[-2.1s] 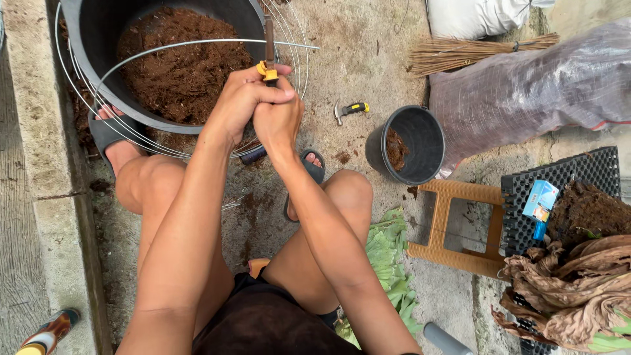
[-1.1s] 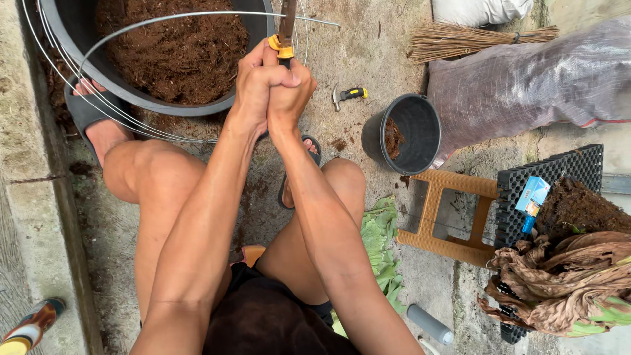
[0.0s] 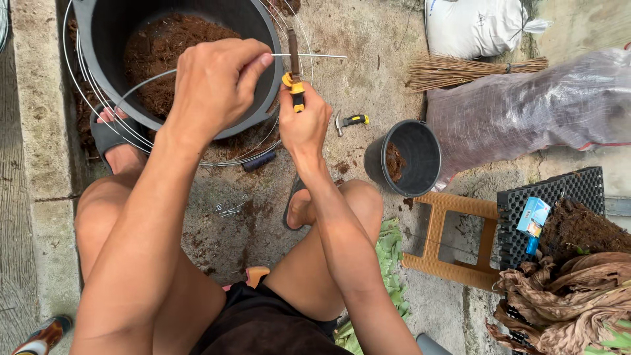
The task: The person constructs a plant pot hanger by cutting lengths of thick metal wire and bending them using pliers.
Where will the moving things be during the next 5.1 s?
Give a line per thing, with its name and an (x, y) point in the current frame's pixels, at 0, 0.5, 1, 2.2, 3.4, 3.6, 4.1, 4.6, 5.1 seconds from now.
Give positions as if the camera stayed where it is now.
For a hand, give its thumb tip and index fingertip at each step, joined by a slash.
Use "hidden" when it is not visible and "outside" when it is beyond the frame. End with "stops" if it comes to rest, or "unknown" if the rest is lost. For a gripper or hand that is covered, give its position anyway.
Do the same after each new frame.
yellow-handled pliers: (295, 86) (301, 84) (306, 85) (299, 97) (306, 100) (301, 98) (295, 102) (301, 104) (304, 104)
length of thick metal wire: (202, 63) (208, 67) (211, 76) (217, 84) (208, 95) (215, 92) (216, 92) (219, 94) (228, 94)
left hand: (267, 55)/(263, 53) (272, 52)/(271, 51) (274, 61)/(273, 59) (281, 66)/(279, 62) (273, 76)/(271, 72) (277, 71)/(277, 67) (274, 71)/(276, 67) (281, 76)/(281, 72) (285, 77)/(284, 74)
right hand: (285, 86)/(286, 86) (282, 91)/(282, 106) (293, 90)/(297, 98) (285, 101)/(287, 108) (304, 106)/(310, 93) (291, 105)/(297, 104) (280, 110)/(279, 101) (285, 110)/(284, 109) (288, 113)/(288, 120)

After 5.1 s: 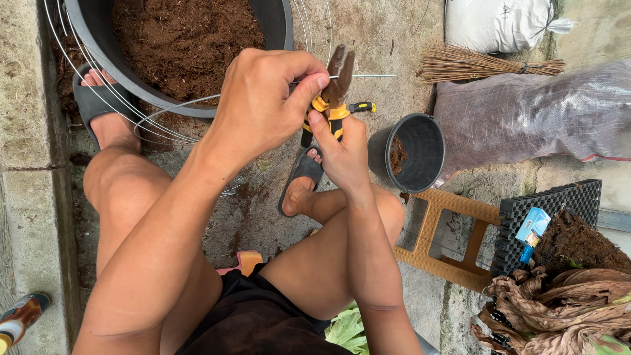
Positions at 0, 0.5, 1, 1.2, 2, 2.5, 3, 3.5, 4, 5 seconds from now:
yellow-handled pliers: (330, 106) (334, 110) (344, 116) (343, 115) (355, 127) (358, 130) (351, 137) (339, 131) stops
length of thick metal wire: (251, 89) (255, 90) (261, 99) (264, 98) (268, 106) (272, 109) (279, 111) (279, 105) (279, 104) (269, 111)
left hand: (323, 80)/(321, 76) (325, 80)/(324, 75) (329, 88)/(330, 85) (329, 88)/(332, 82) (341, 97)/(341, 92) (336, 109)/(343, 97) (328, 117)/(337, 103) (335, 100)/(337, 89) (334, 97)/(336, 89) (333, 101)/(334, 95)
right hand: (313, 113)/(310, 120) (315, 121)/(313, 128) (320, 122)/(319, 115) (321, 114)/(328, 99) (328, 128)/(331, 126) (339, 114)/(389, 86) (334, 125)/(399, 94) (321, 142)/(324, 116) (319, 140)/(321, 114) (317, 139)/(322, 112)

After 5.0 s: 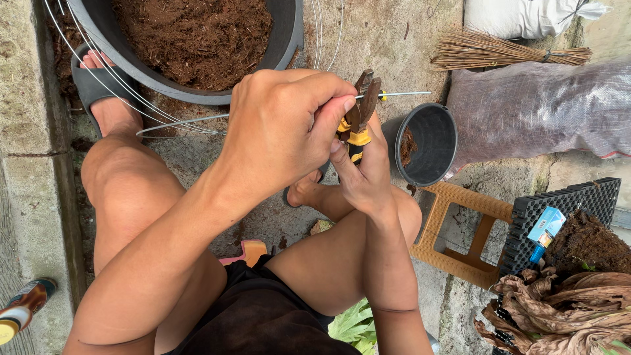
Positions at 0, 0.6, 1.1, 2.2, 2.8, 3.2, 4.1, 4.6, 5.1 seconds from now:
yellow-handled pliers: (354, 129) (356, 130) (359, 129) (351, 109) (342, 109) (343, 101) (309, 84) (301, 75) (297, 57)
length of thick metal wire: (276, 107) (273, 108) (273, 106) (274, 90) (265, 80) (268, 77) (232, 65) (219, 59) (212, 40)
left hand: (348, 100)/(350, 94) (349, 100)/(347, 98) (348, 97)/(350, 94) (333, 88)/(348, 75) (369, 154)/(334, 96) (365, 126)/(346, 82) (338, 121)/(336, 95) (324, 109)/(316, 86) (322, 93)/(316, 70)
right hand: (327, 139)/(333, 109) (327, 139)/(336, 108) (334, 130)/(339, 115) (330, 117)/(330, 117) (325, 122)/(336, 111) (322, 114)/(335, 100) (302, 91)/(303, 94) (300, 88)/(295, 82) (296, 68)/(296, 65)

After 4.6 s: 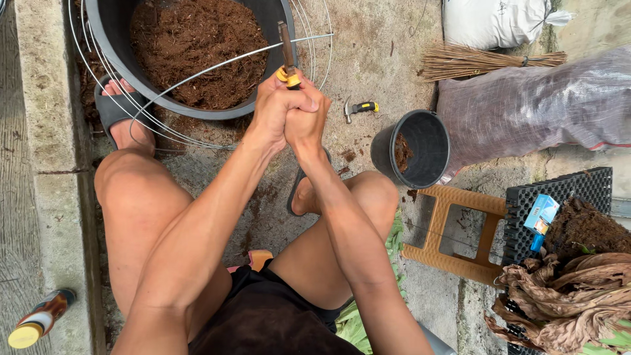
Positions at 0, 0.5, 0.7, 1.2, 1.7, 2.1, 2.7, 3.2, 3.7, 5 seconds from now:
yellow-handled pliers: (289, 76) (285, 61) (301, 61) (306, 78) (313, 82) (316, 98) (314, 103) (314, 105) (322, 109) (341, 114)
length of thick metal wire: (217, 66) (211, 51) (221, 44) (237, 62) (240, 72) (243, 83) (242, 87) (250, 84) (255, 98) (260, 110)
left hand: (311, 103)/(303, 84) (309, 90)/(303, 71) (309, 85)/(295, 82) (285, 47)/(283, 45) (292, 58)/(293, 51) (294, 72)/(298, 68) (295, 65)/(298, 69) (299, 66)/(299, 60) (307, 76)/(307, 73) (315, 84)/(321, 82)
right hand: (289, 88)/(285, 84) (285, 72)/(285, 69) (292, 69)/(294, 73) (292, 82)/(299, 87) (306, 89)/(316, 95) (306, 108)/(311, 109) (300, 117)/(294, 106) (301, 118)/(299, 105) (308, 121)/(308, 122) (321, 116)/(321, 112)

